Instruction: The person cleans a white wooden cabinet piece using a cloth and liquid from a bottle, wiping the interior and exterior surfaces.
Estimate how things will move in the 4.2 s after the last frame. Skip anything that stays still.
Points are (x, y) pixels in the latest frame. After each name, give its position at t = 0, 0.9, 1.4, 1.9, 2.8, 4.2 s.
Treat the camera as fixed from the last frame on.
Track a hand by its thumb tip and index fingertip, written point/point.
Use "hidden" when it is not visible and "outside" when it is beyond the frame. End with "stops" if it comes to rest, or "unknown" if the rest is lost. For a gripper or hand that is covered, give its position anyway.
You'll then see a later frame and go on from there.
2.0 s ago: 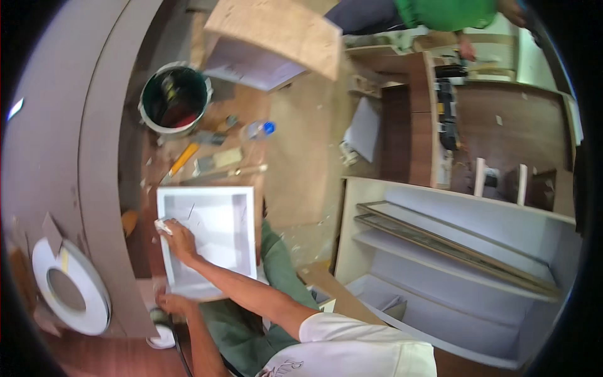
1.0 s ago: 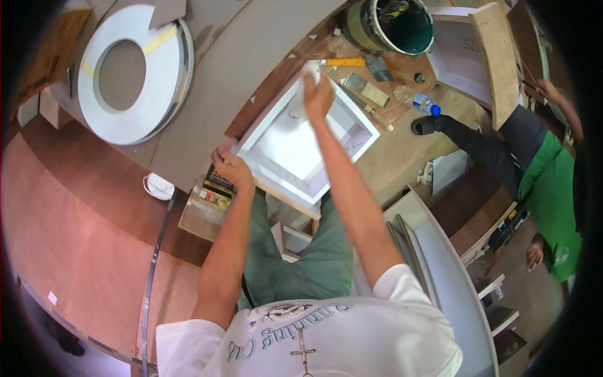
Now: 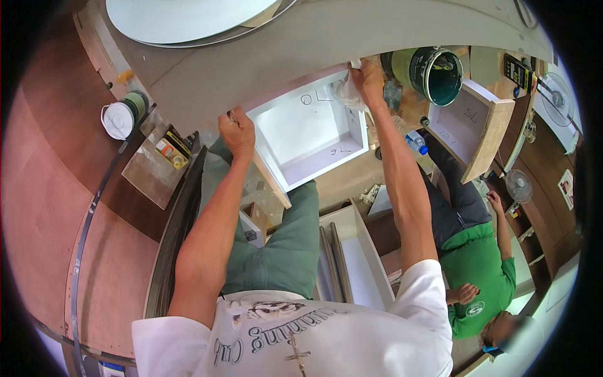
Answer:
white cloth: (349, 89) (315, 83) (292, 87) (294, 86) (321, 90) (330, 83)
left hand: (236, 107)/(235, 111) (229, 105)/(233, 112) (228, 108)/(231, 111) (229, 106)/(233, 105) (226, 102)/(232, 100) (213, 102)/(211, 94)
right hand: (345, 75)/(349, 71) (306, 85)/(310, 77) (292, 95)/(288, 83) (296, 93)/(292, 83) (308, 93)/(311, 92) (320, 82)/(322, 85)

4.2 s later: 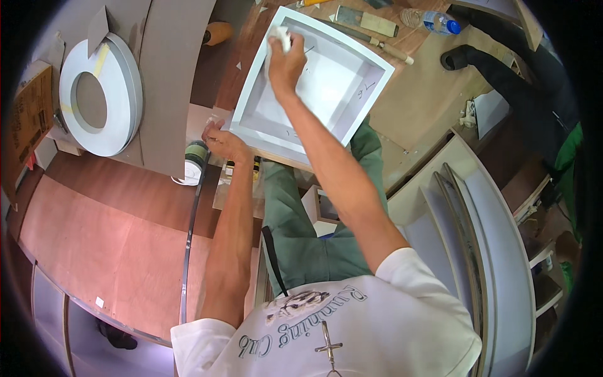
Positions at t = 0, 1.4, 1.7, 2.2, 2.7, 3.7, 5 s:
white wooden drawer with plywood front: (311, 90) (306, 93) (304, 94) (310, 89) (305, 93) (309, 90) (295, 97)
white cloth: (281, 38) (285, 24) (274, 41) (290, 21) (277, 39) (257, 50) (273, 50)
right hand: (268, 46)/(278, 45) (276, 28)/(280, 32) (267, 41)/(271, 46) (282, 24)/(284, 30) (272, 37)/(276, 42) (265, 56)/(264, 47) (271, 48)/(277, 43)

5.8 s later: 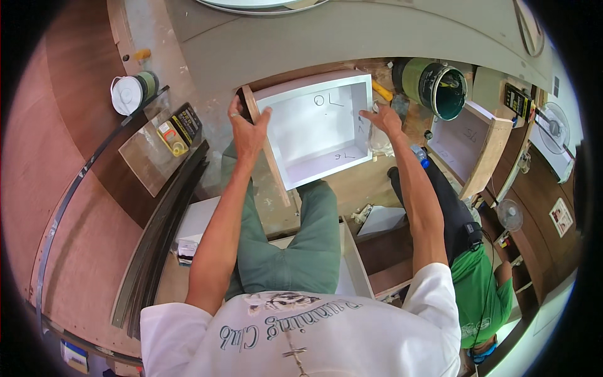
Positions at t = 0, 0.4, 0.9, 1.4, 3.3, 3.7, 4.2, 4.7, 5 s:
white wooden drawer with plywood front: (311, 130) (308, 134) (328, 156) (328, 148) (334, 209) stops
white cloth: (380, 139) (372, 147) (392, 164) (388, 156) (348, 216) (345, 217) (315, 217) (298, 218) (295, 226)
left hand: (265, 108)/(239, 99) (264, 145)/(246, 122) (281, 193)/(268, 176) (273, 184)/(258, 168) (284, 209)/(267, 188) (290, 211)/(273, 189) (275, 194)/(273, 171) stops
right hand: (362, 113)/(377, 110) (361, 118)/(369, 118) (382, 160)/(386, 158) (381, 153)/(386, 147) (347, 212)/(351, 207) (338, 213)/(343, 208) (316, 211)/(326, 207) (296, 214)/(303, 209) (294, 223)/(299, 219)

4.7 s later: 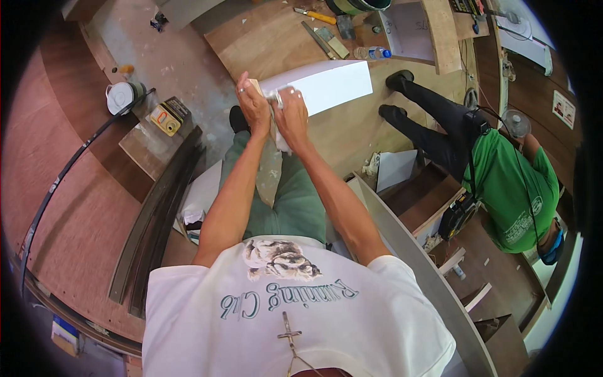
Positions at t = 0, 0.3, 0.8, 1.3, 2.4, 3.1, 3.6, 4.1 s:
white cloth: (277, 106) (278, 118) (275, 103) (275, 102) (275, 97) (301, 101) (277, 104) (286, 130)
right hand: (273, 101)/(278, 95) (276, 114)/(280, 109) (273, 101)/(277, 94) (273, 101)/(277, 96) (277, 91)/(285, 90) (295, 85)/(302, 84) (276, 110)/(276, 103) (291, 126)/(293, 122)

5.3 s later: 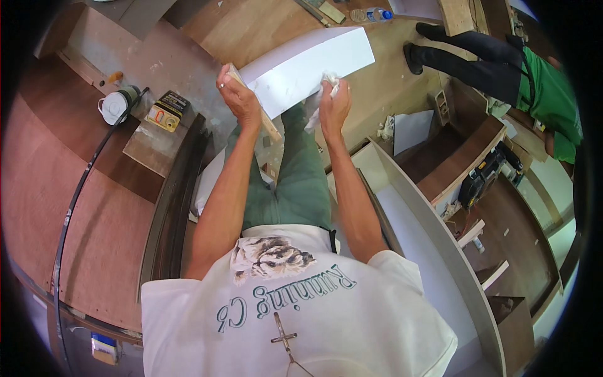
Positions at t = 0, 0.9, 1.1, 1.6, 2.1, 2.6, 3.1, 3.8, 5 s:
white cloth: (322, 94) (305, 91) (311, 88) (312, 79) (287, 101) (300, 97) (302, 105) (301, 110) (281, 121)
right hand: (319, 89)/(323, 87) (296, 96)/(303, 91) (299, 94)/(302, 87) (303, 81)/(307, 75) (289, 95)/(292, 88) (296, 88)/(298, 82) (298, 93)/(303, 89) (294, 103)/(298, 96) (280, 105)/(285, 97)

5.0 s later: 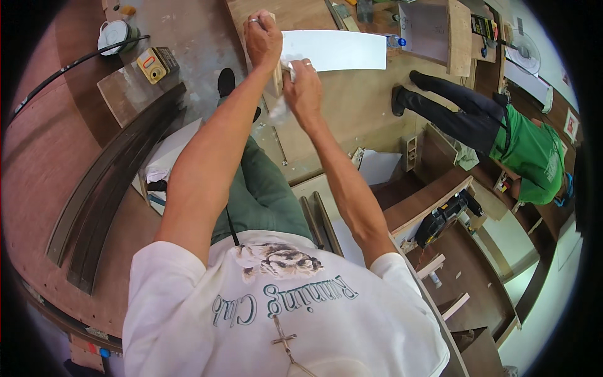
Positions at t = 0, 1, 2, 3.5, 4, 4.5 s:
white cloth: (285, 87) (357, 77) (369, 61) (318, 59) (309, 60) (289, 53)
right hand: (292, 70)/(299, 65) (362, 61)/(368, 65) (377, 41)/(381, 46) (316, 38)/(320, 36) (304, 34)/(309, 30) (282, 44)/(283, 36)

